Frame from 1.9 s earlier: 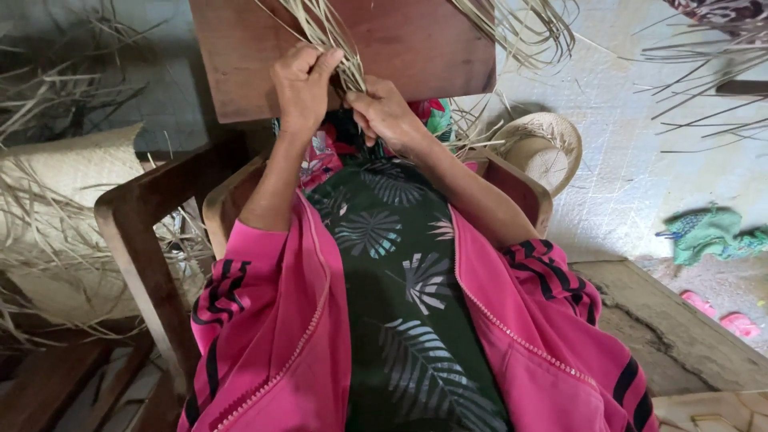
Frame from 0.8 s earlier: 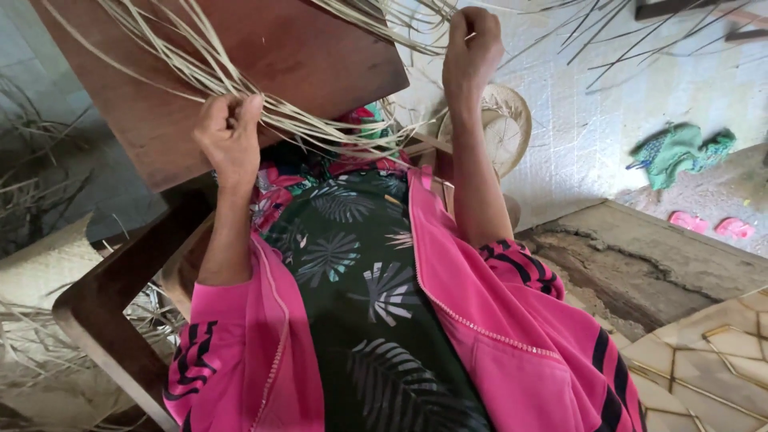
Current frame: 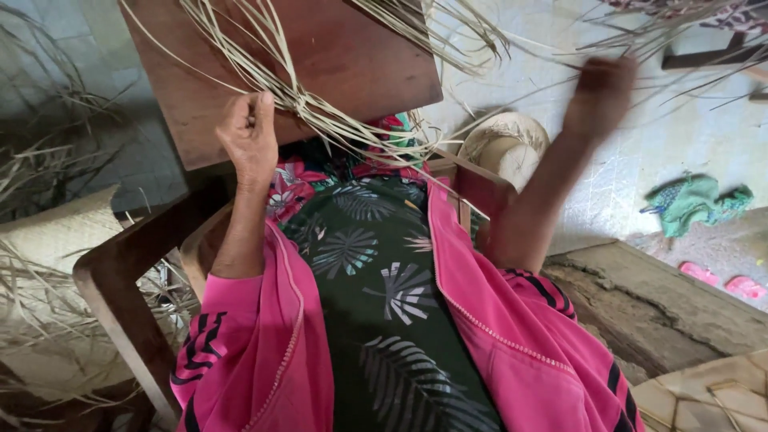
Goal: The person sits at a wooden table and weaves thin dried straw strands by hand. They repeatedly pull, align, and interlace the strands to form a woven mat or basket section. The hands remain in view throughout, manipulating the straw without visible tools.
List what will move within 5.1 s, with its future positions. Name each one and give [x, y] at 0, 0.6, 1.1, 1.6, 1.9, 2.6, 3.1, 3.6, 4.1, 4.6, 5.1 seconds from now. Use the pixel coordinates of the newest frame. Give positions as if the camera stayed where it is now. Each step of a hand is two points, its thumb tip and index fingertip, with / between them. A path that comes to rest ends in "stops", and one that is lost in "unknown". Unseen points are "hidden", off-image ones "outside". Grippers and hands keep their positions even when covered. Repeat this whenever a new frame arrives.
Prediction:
single dried straw strand: [554, 60] [333, 72] [327, 109] [290, 129] [289, 136] [329, 106] [332, 130] [323, 129] [272, 114] [320, 124] [296, 121]
left hand: [268, 95]/[272, 104] [321, 130]/[362, 112] [363, 172]/[379, 161] [131, 9]/[120, 56] [136, 23]/[137, 43] [316, 100]/[318, 103] [328, 131]/[331, 128] [296, 125]/[296, 133] [195, 107]/[187, 94] [301, 115]/[312, 119] [242, 104]/[247, 118]
right hand: [601, 54]/[612, 47] [321, 161]/[334, 165] [348, 201]/[340, 202] [413, 205]/[404, 201] [466, 196]/[467, 209] [341, 106]/[345, 96] [344, 125]/[342, 121] [336, 133]/[345, 143] [350, 134]/[352, 143] [330, 127]/[324, 118] [343, 136]/[343, 144]

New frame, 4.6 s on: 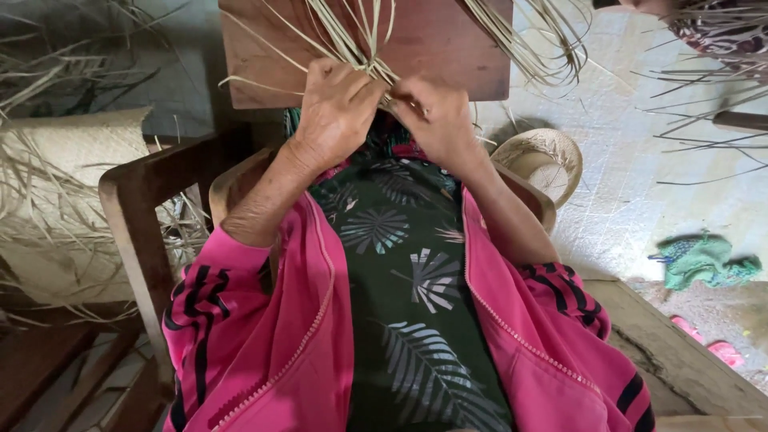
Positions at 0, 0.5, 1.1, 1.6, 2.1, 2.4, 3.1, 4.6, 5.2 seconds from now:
knotted straw weaving bundle: [372, 66] [372, 66] [372, 66] [372, 66] [371, 69] [365, 79] [368, 77] [349, 79] [359, 85]
single dried straw strand: [386, 95] [360, 85] [387, 80] [369, 79] [371, 70] hidden hidden hidden hidden
left hand: [373, 80]/[382, 87] [307, 54]/[308, 70] [387, 87]/[371, 95] [287, 108]/[281, 126] [340, 83]/[340, 90] [369, 98]/[367, 104] [358, 78]/[355, 83] [344, 84]/[325, 101] [345, 88]/[346, 97]
right hand: [395, 100]/[391, 89] [407, 113]/[406, 121] [399, 82]/[389, 88] [479, 46]/[467, 43] [426, 103]/[408, 73] [369, 109]/[366, 99] [378, 107]/[370, 90] [356, 84]/[361, 87] [364, 90]/[369, 88]

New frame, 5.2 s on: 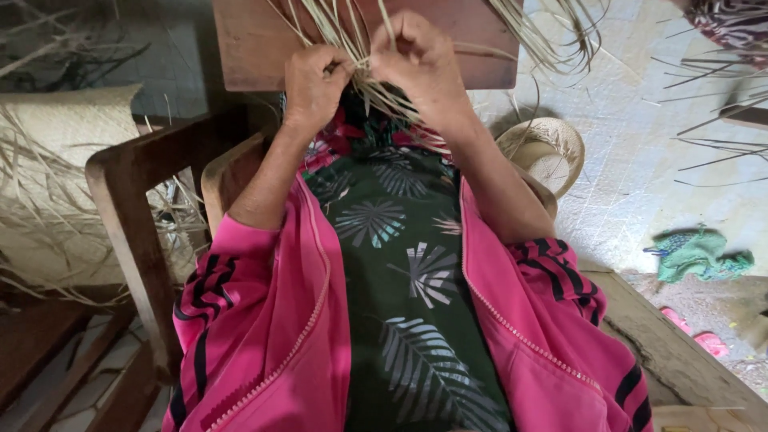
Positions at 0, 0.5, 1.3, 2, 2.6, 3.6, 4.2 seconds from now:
left hand: [346, 67]/[346, 77] [360, 64]/[352, 75] [358, 61]/[354, 72] [358, 60]/[343, 80] [361, 67]/[355, 77] [362, 40]/[362, 42] [353, 47]/[353, 47]
right hand: [365, 69]/[371, 67] [363, 73]/[380, 76] [371, 82]/[378, 96] [371, 50]/[359, 57] [358, 73]/[365, 69] [378, 60]/[381, 58] [377, 51]/[355, 41]

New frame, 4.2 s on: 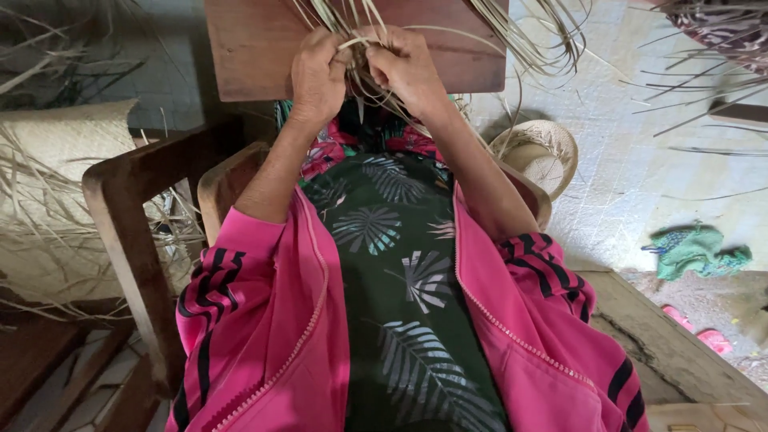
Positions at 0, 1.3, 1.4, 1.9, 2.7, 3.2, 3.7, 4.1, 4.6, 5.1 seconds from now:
left hand: [344, 52]/[344, 52] [350, 55]/[336, 65] [351, 61]/[332, 73] [339, 64]/[336, 71] [354, 39]/[361, 42] [351, 45]/[366, 45] [366, 35]/[365, 38] [346, 46]/[357, 45] [371, 40]/[350, 54] [356, 50]/[365, 47]
right hand: [367, 55]/[345, 45] [361, 49]/[380, 43] [358, 51]/[374, 47] [363, 77]/[356, 63] [377, 50]/[381, 54] [382, 36]/[369, 50] [385, 23]/outside [377, 63]/[402, 72] [487, 58]/[586, 7] [388, 55]/[383, 52]

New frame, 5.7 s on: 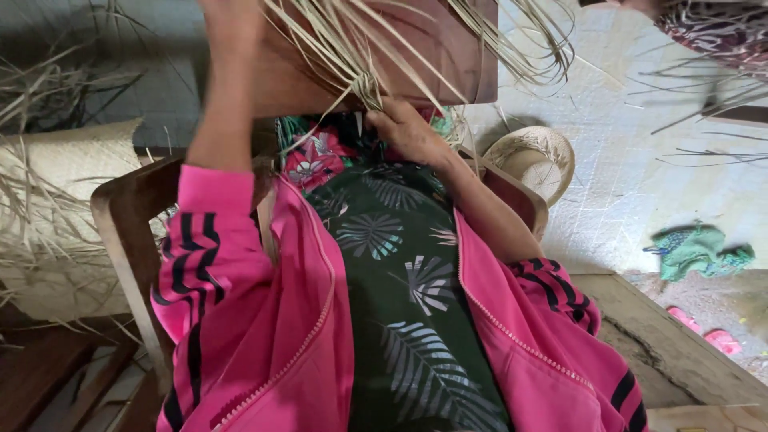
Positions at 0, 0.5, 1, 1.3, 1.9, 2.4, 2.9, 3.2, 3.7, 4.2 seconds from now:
knotted straw weaving bundle: [365, 84] [368, 69] [363, 77] [358, 75] [350, 82] [349, 86] [349, 84] [351, 84] [347, 80] [349, 85]
left hand: outside/[270, 15] [329, 91]/[329, 89] [351, 73]/[351, 75] [348, 65]/[337, 68] [342, 45]/[335, 59] [342, 58]/[329, 56] [339, 68]/[334, 61] [349, 69]/[341, 66] [331, 44]/[293, 65] [334, 47]/[327, 60]
right hand: [367, 110]/[368, 122] [366, 98]/[366, 115] [358, 99]/[367, 116] [364, 88]/[373, 100] [358, 97]/[368, 101] [360, 100]/[374, 111] [361, 95]/[376, 108] [363, 94]/[370, 106] [359, 94]/[375, 111] [357, 98]/[371, 109]

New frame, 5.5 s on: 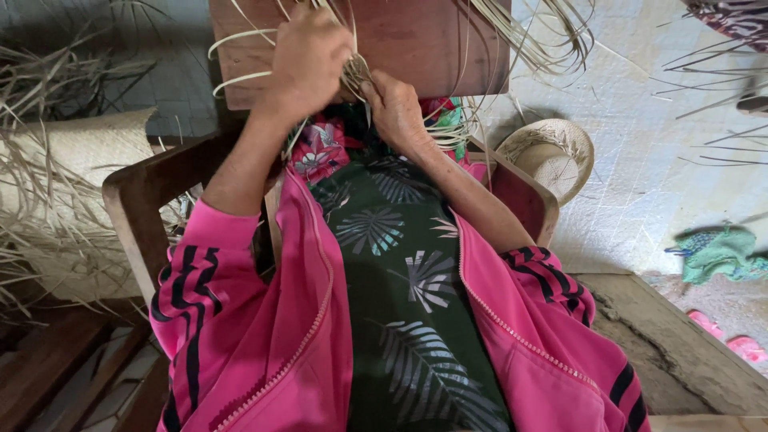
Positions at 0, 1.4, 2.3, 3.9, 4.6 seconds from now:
knotted straw weaving bundle: [354, 70] [355, 73] [359, 64] [372, 106] [357, 65]
left hand: [342, 39]/[344, 54] [356, 56]/[352, 47] [358, 53]/[355, 54] unknown
right hand: [366, 85]/[375, 95] [369, 87]/[382, 102] [380, 63]/[379, 65] [386, 131]/[393, 127] [372, 96]/[376, 94]

